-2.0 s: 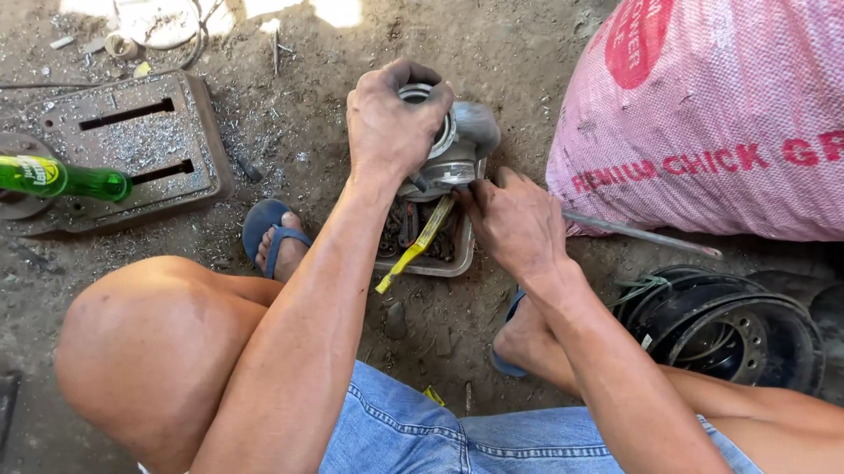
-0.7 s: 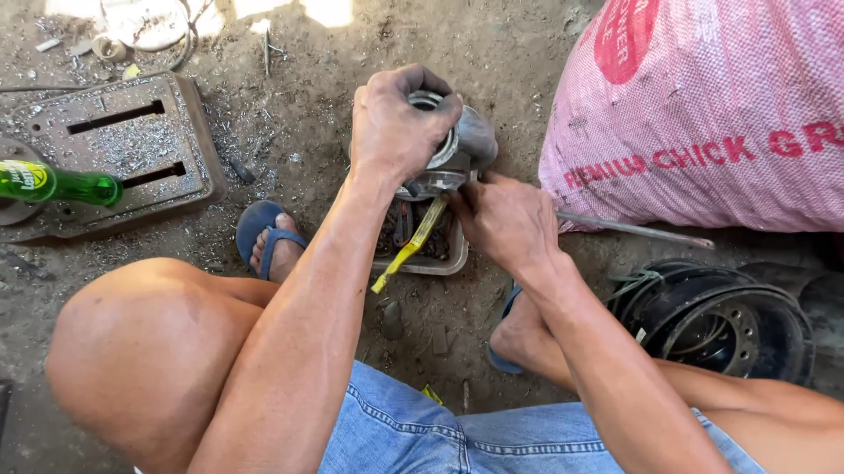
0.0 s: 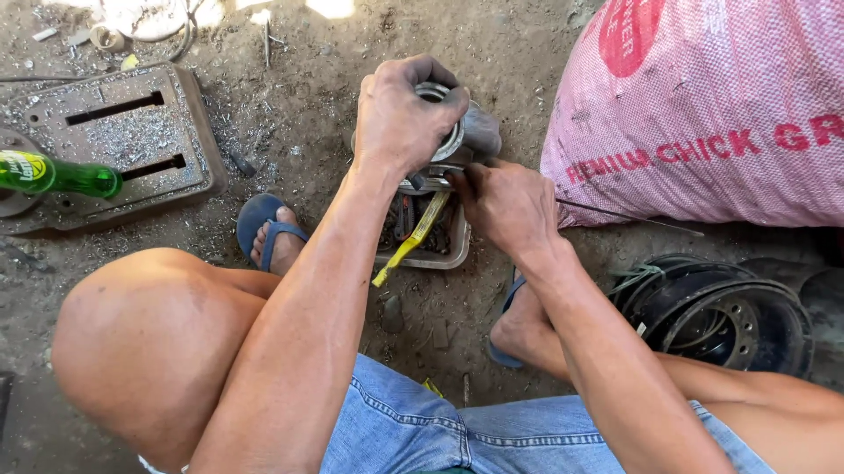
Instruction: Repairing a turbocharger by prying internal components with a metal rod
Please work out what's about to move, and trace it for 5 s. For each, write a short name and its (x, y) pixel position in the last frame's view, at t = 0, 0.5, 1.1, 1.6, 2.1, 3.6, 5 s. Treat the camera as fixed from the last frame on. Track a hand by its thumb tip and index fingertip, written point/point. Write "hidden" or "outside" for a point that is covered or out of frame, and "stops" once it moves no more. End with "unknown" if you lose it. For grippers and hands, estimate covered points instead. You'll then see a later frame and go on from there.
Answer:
left hand: (459, 93)/(458, 95) (462, 97)/(462, 97) (462, 101)/(463, 101) (465, 101)/(463, 99) (466, 100)/(464, 100) (452, 84)/(441, 80) (456, 91)/(447, 85)

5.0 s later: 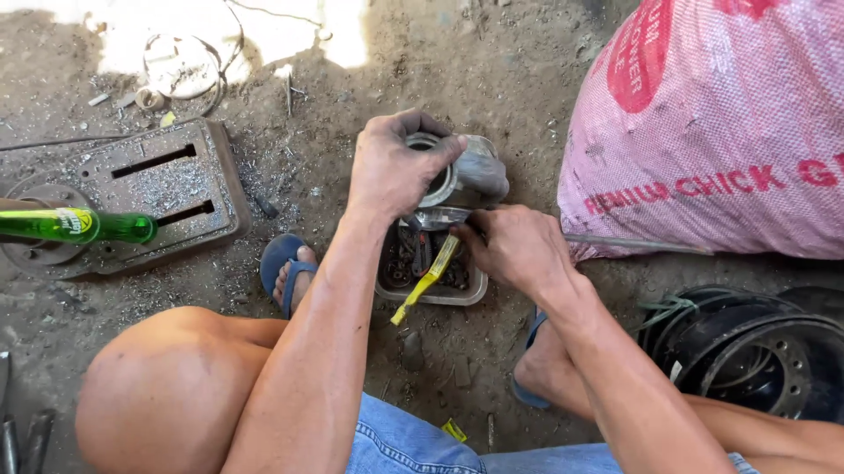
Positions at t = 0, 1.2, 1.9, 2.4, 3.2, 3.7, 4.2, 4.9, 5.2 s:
long thin flat metal rod: (583, 238) (577, 238) (581, 239) (576, 241) (585, 238) (587, 240) (598, 242) (610, 237) (615, 232)
left hand: (464, 141)/(455, 135) (470, 140)/(457, 141) (476, 143)/(459, 147) (475, 142)/(460, 144) (480, 147)/(465, 149) (483, 150)/(469, 148) stops
right hand: (462, 221)/(477, 234) (465, 219)/(489, 227) (459, 221)/(484, 230) (462, 218)/(480, 225) (457, 219)/(473, 226) (456, 226)/(473, 232) (457, 226)/(477, 231) (446, 209)/(482, 231) (449, 214)/(473, 224)

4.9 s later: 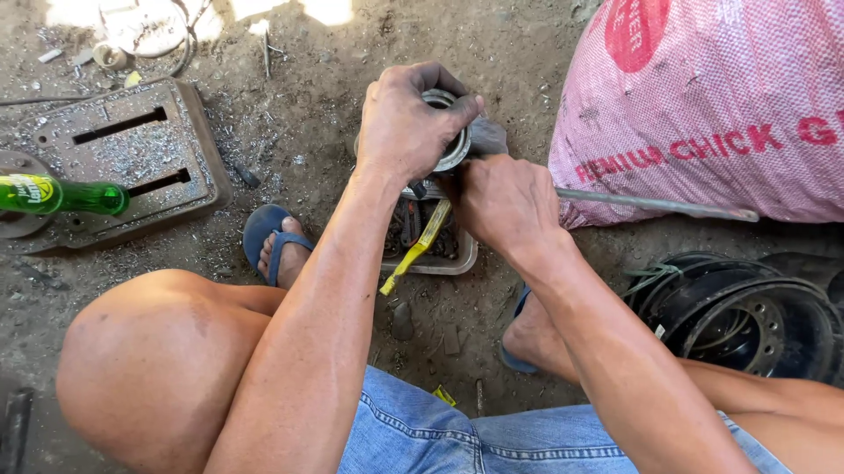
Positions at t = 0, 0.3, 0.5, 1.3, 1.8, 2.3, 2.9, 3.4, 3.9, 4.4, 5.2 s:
long thin flat metal rod: (607, 199) (612, 194) (597, 201) (614, 190) (606, 202) (552, 223) (567, 213) (568, 211) (570, 208) (568, 208) (574, 212)
left hand: (479, 101)/(466, 102) (480, 100)/(465, 100) (481, 100)/(465, 103) (478, 100)/(464, 102) (476, 101)/(462, 104) (435, 84)/(405, 83) (424, 91)/(416, 89) (421, 91)/(411, 90) (427, 95)/(417, 92) stops
right hand: (438, 172)/(475, 195) (440, 177)/(466, 189) (440, 180)/(465, 193) (451, 180)/(471, 193) (451, 185)/(465, 199) (456, 184)/(475, 193) (447, 181)/(472, 193) stops

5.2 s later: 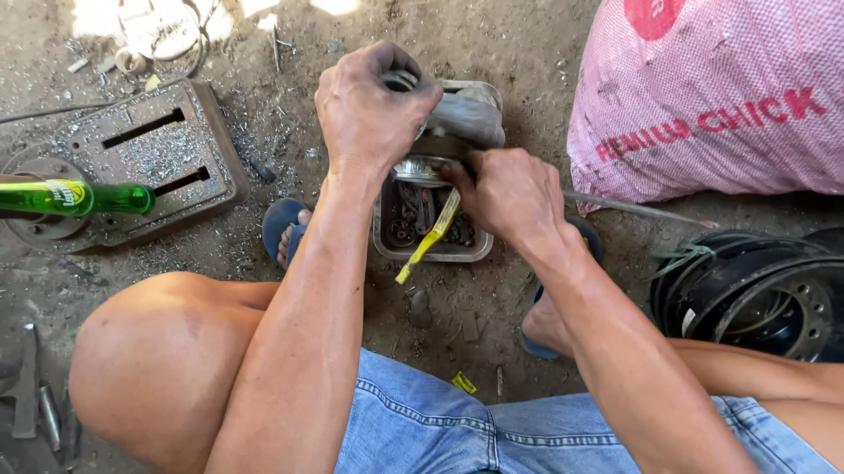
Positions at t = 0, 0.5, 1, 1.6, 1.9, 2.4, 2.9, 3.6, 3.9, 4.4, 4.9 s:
long thin flat metal rod: (585, 199) (581, 206) (588, 198) (585, 203) (588, 201) (592, 197) (596, 194) (590, 195) (574, 207) stops
left hand: (429, 85)/(421, 86) (427, 86)/(419, 85) (433, 89)/(422, 88) (435, 89)/(426, 86) (436, 89)/(428, 86) (436, 88)/(427, 85) (441, 89)/(430, 86) (433, 89)/(424, 86) (414, 84)/(405, 81) stops

